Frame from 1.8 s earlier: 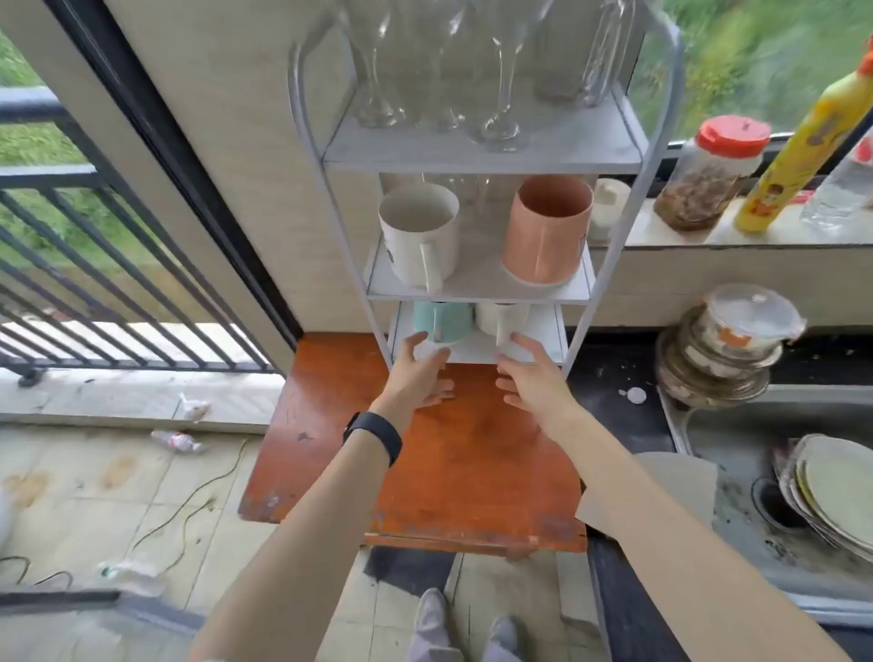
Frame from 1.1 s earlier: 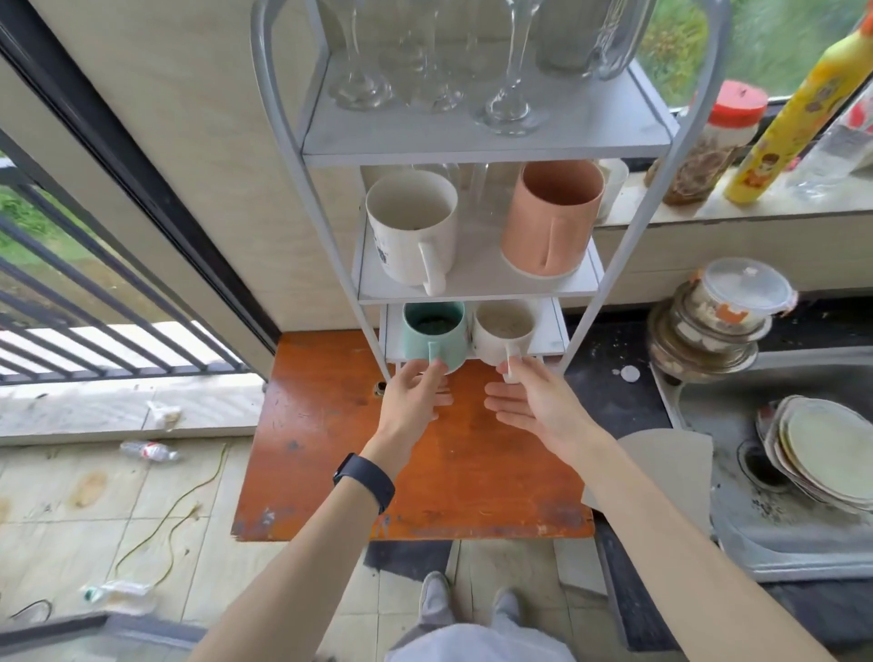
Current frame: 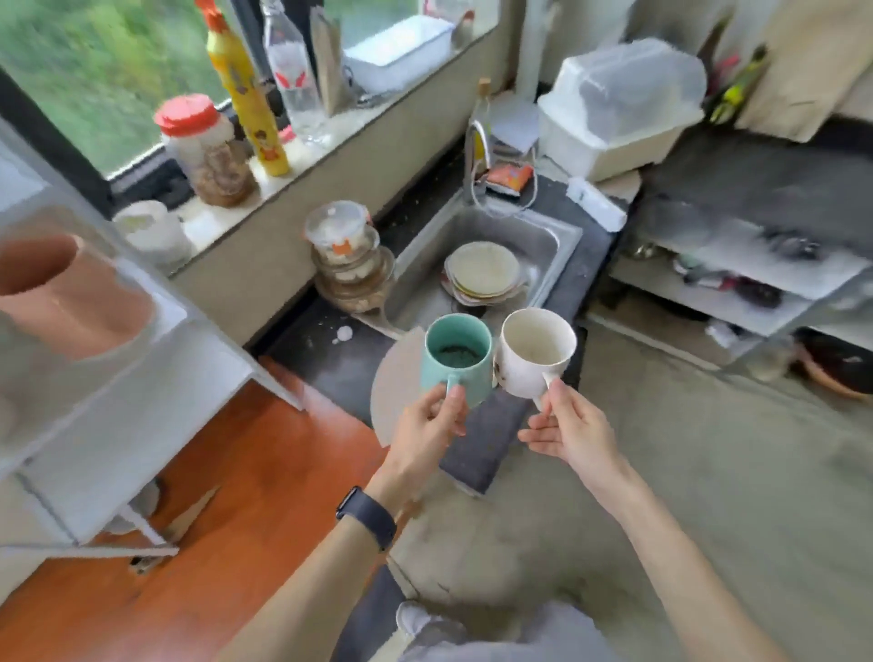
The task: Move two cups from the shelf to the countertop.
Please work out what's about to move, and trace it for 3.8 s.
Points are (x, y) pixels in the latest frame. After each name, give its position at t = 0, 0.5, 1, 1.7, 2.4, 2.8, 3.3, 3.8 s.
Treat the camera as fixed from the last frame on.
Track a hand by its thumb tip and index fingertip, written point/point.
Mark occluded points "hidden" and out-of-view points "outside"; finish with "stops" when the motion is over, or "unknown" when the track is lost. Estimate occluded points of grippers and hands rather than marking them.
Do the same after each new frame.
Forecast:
teal mug: (457, 358) outside outside outside outside outside outside outside
cream white mug: (535, 351) outside outside outside outside outside outside outside
left hand: (459, 389)/(466, 416) outside outside outside outside outside outside outside
right hand: (554, 381)/(545, 413) outside outside outside outside outside outside outside

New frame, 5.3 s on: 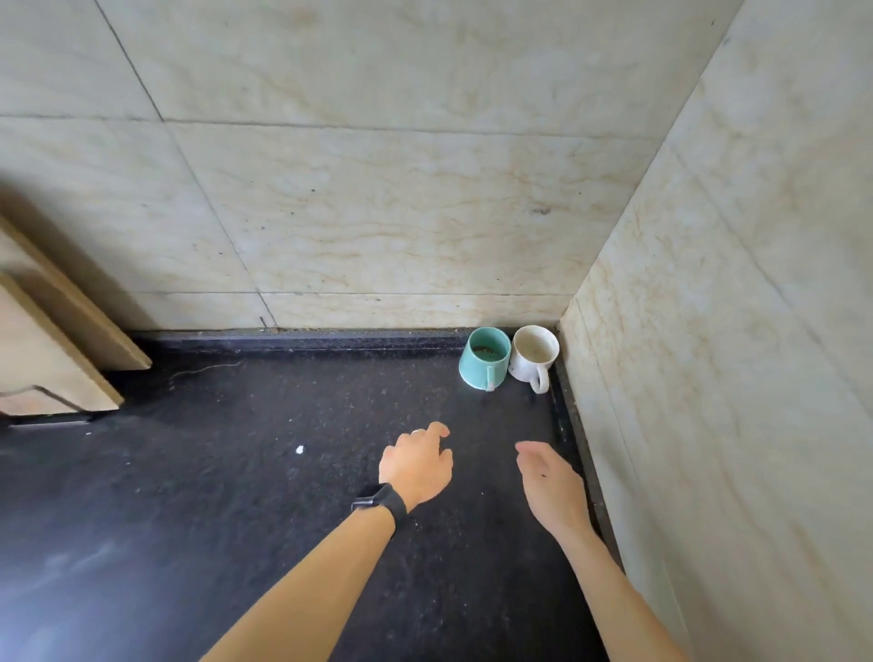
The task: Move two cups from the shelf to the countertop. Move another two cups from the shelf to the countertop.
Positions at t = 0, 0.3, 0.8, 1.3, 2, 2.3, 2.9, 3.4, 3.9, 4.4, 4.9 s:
left hand: (445, 448)/(442, 430) (288, 503)/(299, 471) unknown
right hand: (523, 455)/(516, 444) (395, 484)/(391, 455) unknown

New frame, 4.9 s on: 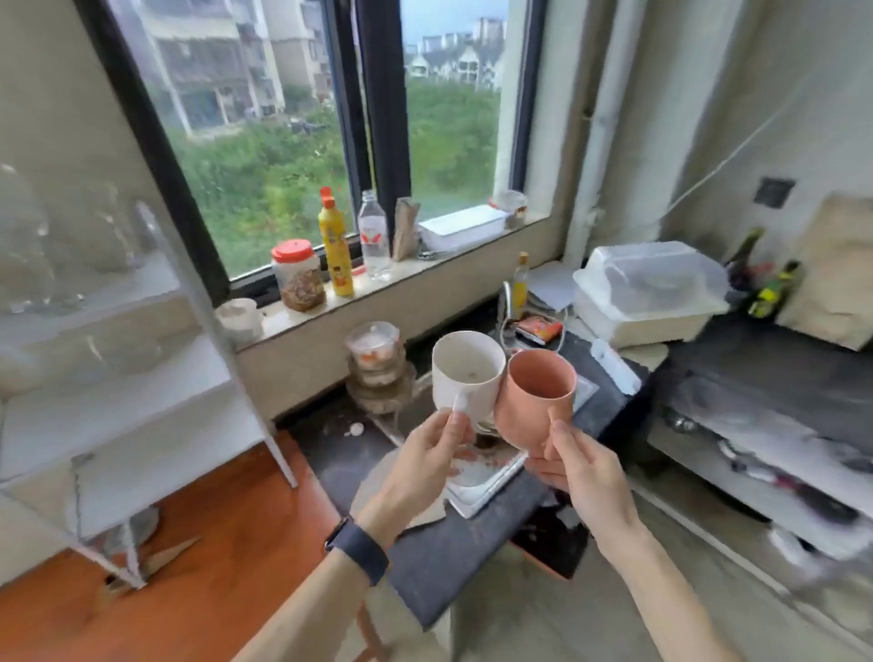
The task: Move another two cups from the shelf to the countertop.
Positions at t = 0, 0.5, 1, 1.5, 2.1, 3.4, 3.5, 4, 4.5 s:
white mug with dark print: (467, 374) outside outside outside outside outside outside outside outside
salmon pink mug: (535, 399) outside outside outside outside outside outside outside outside
left hand: (462, 413)/(472, 437) outside outside outside outside outside outside outside outside
right hand: (553, 424)/(552, 464) outside outside outside outside outside outside outside outside

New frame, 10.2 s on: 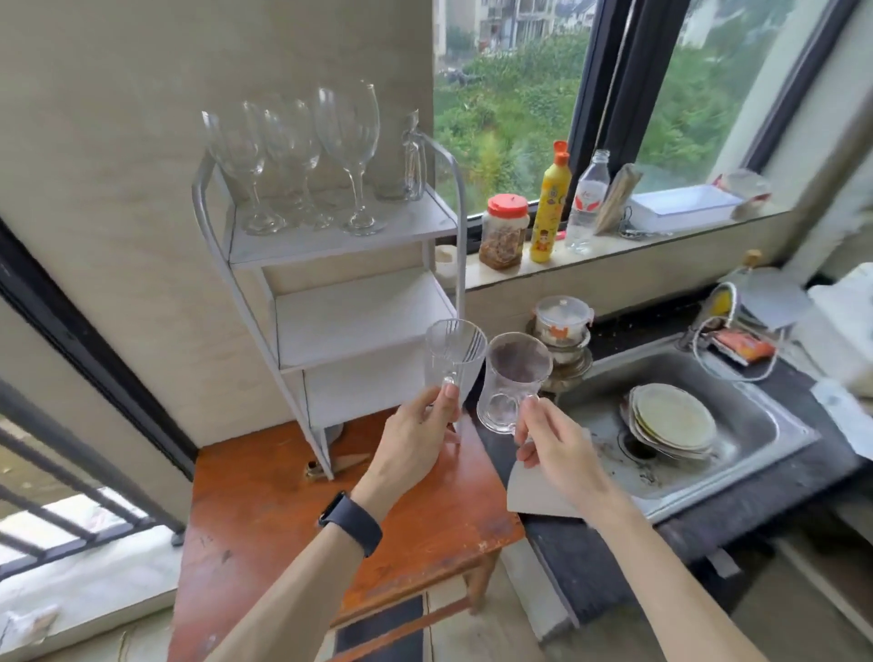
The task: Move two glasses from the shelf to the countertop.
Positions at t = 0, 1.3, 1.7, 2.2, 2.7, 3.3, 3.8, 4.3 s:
ribbed glass mug: (453, 360) hidden hidden hidden hidden outside outside outside
smooth clear glass mug: (513, 381) hidden hidden hidden hidden outside outside outside

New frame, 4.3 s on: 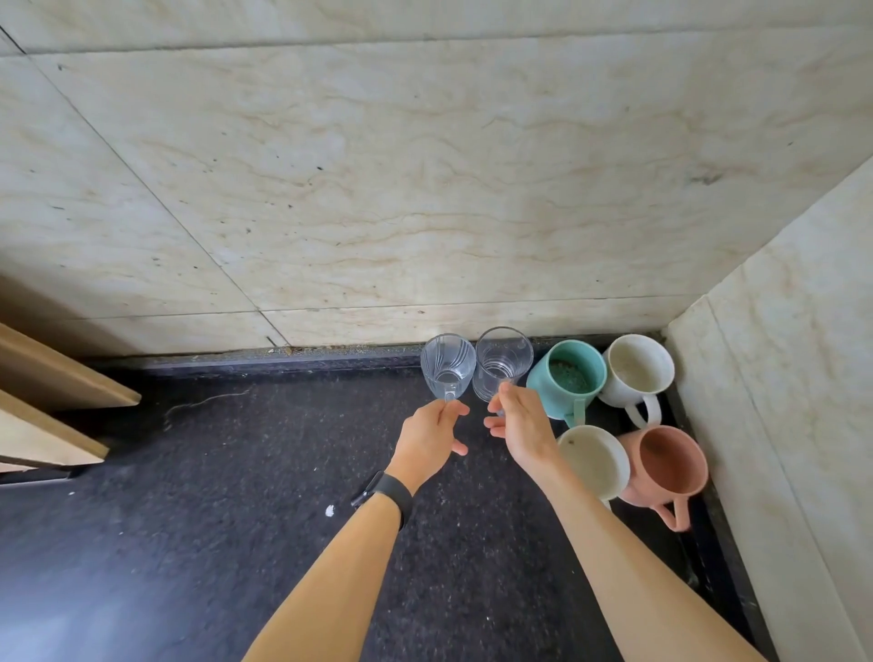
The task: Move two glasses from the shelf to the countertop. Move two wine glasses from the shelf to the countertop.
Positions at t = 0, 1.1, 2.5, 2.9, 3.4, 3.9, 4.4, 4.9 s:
ribbed glass mug: (447, 366) (421, 558) hidden hidden hidden hidden hidden hidden
smooth clear glass mug: (501, 363) (511, 586) hidden hidden hidden hidden hidden hidden
left hand: (448, 403)/(466, 411) outside unknown
right hand: (505, 384)/(491, 411) (267, 653)/(258, 550) unknown

